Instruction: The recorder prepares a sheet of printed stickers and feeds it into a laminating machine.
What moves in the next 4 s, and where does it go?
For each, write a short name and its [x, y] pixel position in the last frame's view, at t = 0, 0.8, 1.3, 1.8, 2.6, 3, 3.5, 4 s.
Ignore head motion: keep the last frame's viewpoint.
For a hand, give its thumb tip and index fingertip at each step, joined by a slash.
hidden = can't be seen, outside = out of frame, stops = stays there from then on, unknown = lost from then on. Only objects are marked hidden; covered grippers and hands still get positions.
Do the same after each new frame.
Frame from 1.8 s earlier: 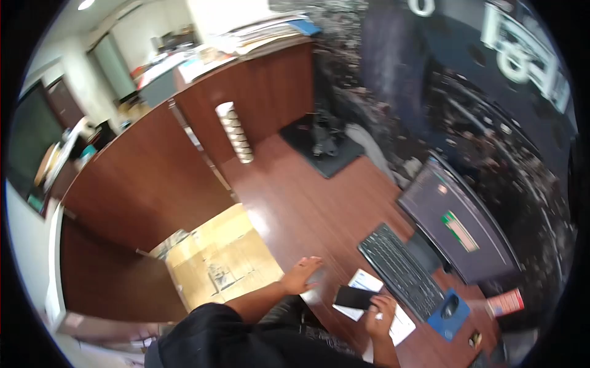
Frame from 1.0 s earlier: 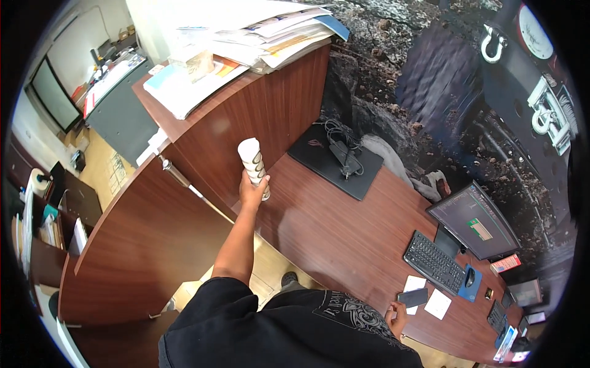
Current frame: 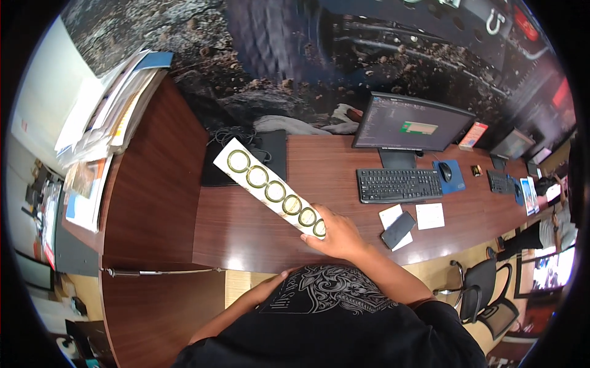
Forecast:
white sheet of printed stickers: [273, 190] [348, 204] [369, 204] [354, 214] [353, 217] [370, 218] [355, 256] [354, 257]
left hand: [290, 273]/[297, 265] [340, 227]/[340, 200] [346, 226]/[347, 195] [323, 227]/[329, 210] [323, 230]/[323, 201] [332, 223]/[337, 199] [303, 254]/[312, 233] [304, 261]/[305, 236]
right hand: [305, 236]/[313, 208] [340, 243]/[354, 216] [347, 225]/[350, 217] [341, 222]/[341, 220] [371, 229]/[376, 204] [383, 230]/[389, 209] [362, 273]/[367, 256] [351, 259]/[362, 247]

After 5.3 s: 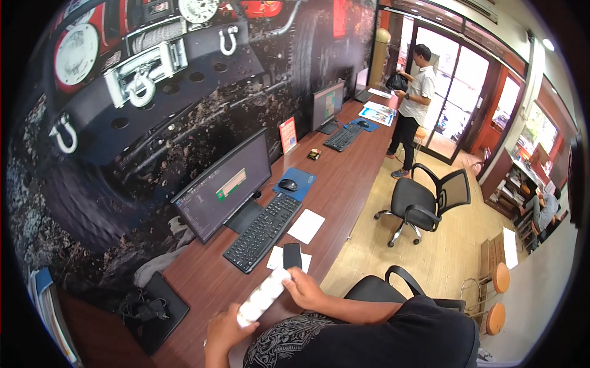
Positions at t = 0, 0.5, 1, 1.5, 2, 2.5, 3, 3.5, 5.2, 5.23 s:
white sheet of printed stickers: [254, 307] [270, 286] [241, 292] [227, 293] [187, 289] [171, 281] [170, 293] [181, 306] [174, 328] [176, 328]
left hand: [257, 327]/[238, 310] [274, 304]/[257, 289] [251, 308]/[235, 300] [238, 313]/[229, 301] [199, 297]/[192, 286] [178, 279]/[182, 274] [177, 294]/[180, 285] [162, 300]/[174, 294] [159, 330]/[170, 322] [161, 331]/[171, 324]
right hand: [285, 280]/[285, 277] [320, 234]/[318, 244] [294, 266]/[299, 269] [235, 330]/[234, 325] [223, 318]/[210, 297] [227, 312]/[219, 292] [218, 318]/[209, 300] [235, 309]/[217, 304] [234, 326]/[233, 324] [235, 327]/[233, 325]

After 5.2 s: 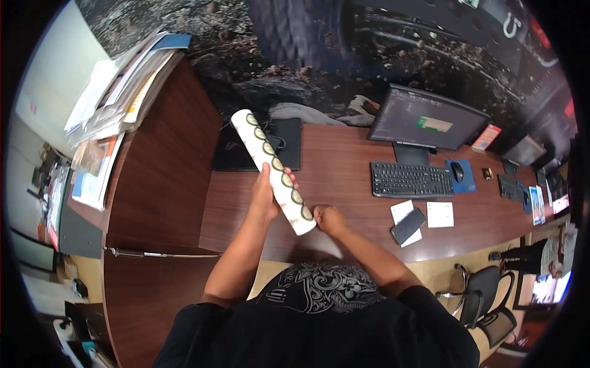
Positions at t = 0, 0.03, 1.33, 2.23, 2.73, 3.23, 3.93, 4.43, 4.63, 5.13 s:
white sheet of printed stickers: [273, 172] [274, 174] [285, 197] [261, 183] [311, 172] [319, 167] [302, 171] [308, 184] [307, 186] [302, 187]
left hand: [264, 163]/[281, 166] [264, 166]/[280, 168] [261, 167]/[251, 134] [233, 143]/[237, 139] [295, 124]/[294, 126] [305, 116]/[303, 118] [274, 120]/[277, 126] [283, 132]/[286, 138] [280, 134]/[283, 140] [274, 138]/[278, 144]
right hand: [316, 219]/[317, 217] [314, 219]/[315, 217] [283, 227]/[289, 179] [284, 215]/[289, 193] [310, 195]/[314, 184] [321, 204]/[325, 186] [335, 222]/[338, 197] [341, 222]/[353, 218] [347, 221]/[352, 219] [349, 226]/[350, 221]

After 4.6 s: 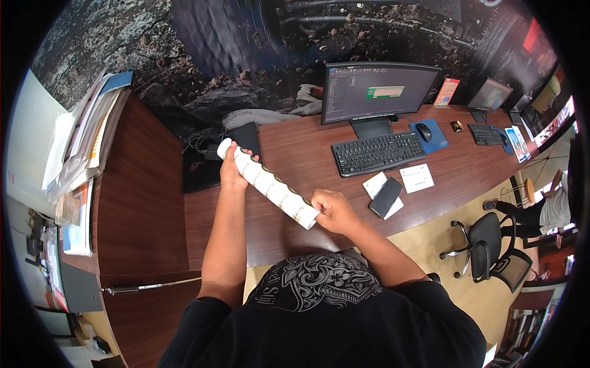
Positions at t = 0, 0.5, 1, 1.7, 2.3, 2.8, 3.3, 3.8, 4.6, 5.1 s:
white sheet of printed stickers: [268, 185] [264, 187] [221, 204] [179, 291] [99, 353] hidden [70, 338] [72, 325] [81, 321] [75, 309]
curved brown wooden swing door: [149, 320] [149, 320] [149, 320] [149, 320] [149, 320] outside [113, 351] [91, 327] [113, 272] [140, 281]
left hand: [233, 142]/[237, 147] [228, 147]/[234, 152] [180, 180]/[185, 181] [145, 306]/[134, 270] outside/[96, 360] unknown
right hand: [315, 209]/[318, 204] [317, 212]/[316, 207] [293, 222]/[299, 220] [252, 252]/[246, 246] [123, 363]/[103, 329] [108, 350]/[85, 337] [111, 350]/[106, 355] [78, 339]/[91, 341] [123, 278]/[134, 280] [150, 286]/[163, 286]

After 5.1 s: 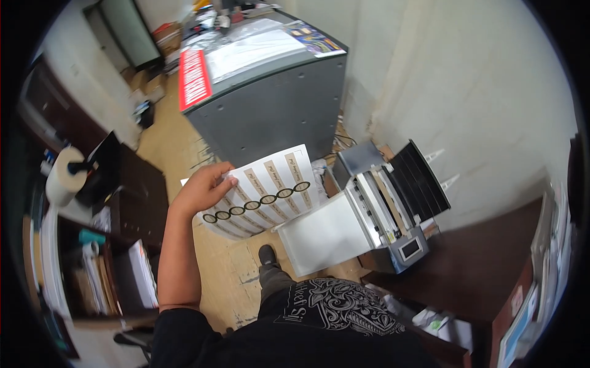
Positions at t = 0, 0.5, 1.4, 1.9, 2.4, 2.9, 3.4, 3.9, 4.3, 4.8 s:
white sheet of printed stickers: [258, 196] [289, 133] [360, 183] [332, 193] [313, 186] [355, 161] [358, 167] [356, 172] [383, 196] [399, 223]
curved brown wooden swing door: [429, 350] outside outside stops
left hand: [235, 181]/[233, 180] [276, 114]/[276, 117] [345, 120]/[352, 119] [320, 139]/[327, 139] [313, 139]/[320, 136] [286, 103]/[310, 109] [296, 128]/[314, 111] [309, 129]/[324, 109] [355, 146]/[370, 119] [380, 169]/[403, 139]
right hand: [397, 329]/[392, 329] [368, 365]/outside [384, 233]/[411, 220] [382, 226]/[387, 224] [372, 235]/[377, 226] [432, 216]/[439, 208] [437, 230]/[445, 221] [399, 241]/[427, 227] [407, 255]/[438, 250] [407, 283]/[439, 288]

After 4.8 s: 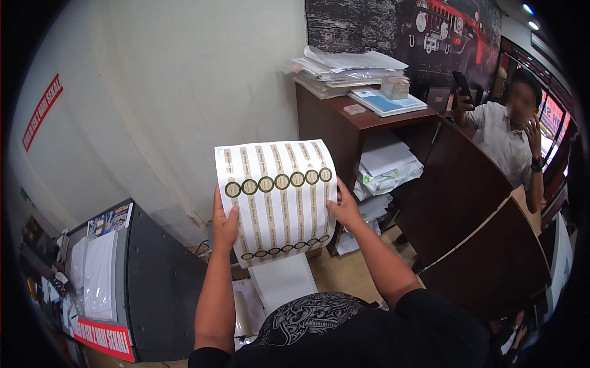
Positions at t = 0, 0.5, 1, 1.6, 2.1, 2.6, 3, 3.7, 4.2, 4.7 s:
white sheet of printed stickers: [277, 202] [277, 204] [228, 213] [81, 261] [97, 294] [107, 297] [104, 293] stops
left hand: [235, 207]/[220, 184] [236, 209]/[221, 186] [193, 233]/[170, 220] [84, 309]/[74, 310] [107, 327]/[105, 328] [121, 315]/[122, 311] [132, 308]/[116, 302] [236, 357]/[241, 350] [256, 363]/[255, 359] [140, 255]/[138, 243]
right hand: [328, 203]/[336, 177] [328, 207]/[337, 180] [317, 233]/[312, 222] [274, 288]/[268, 285] [269, 310]/[266, 307] [278, 308]/[274, 305] [289, 308]/[285, 305] [292, 331]/[290, 328] [303, 315]/[300, 312] [289, 296]/[287, 295]

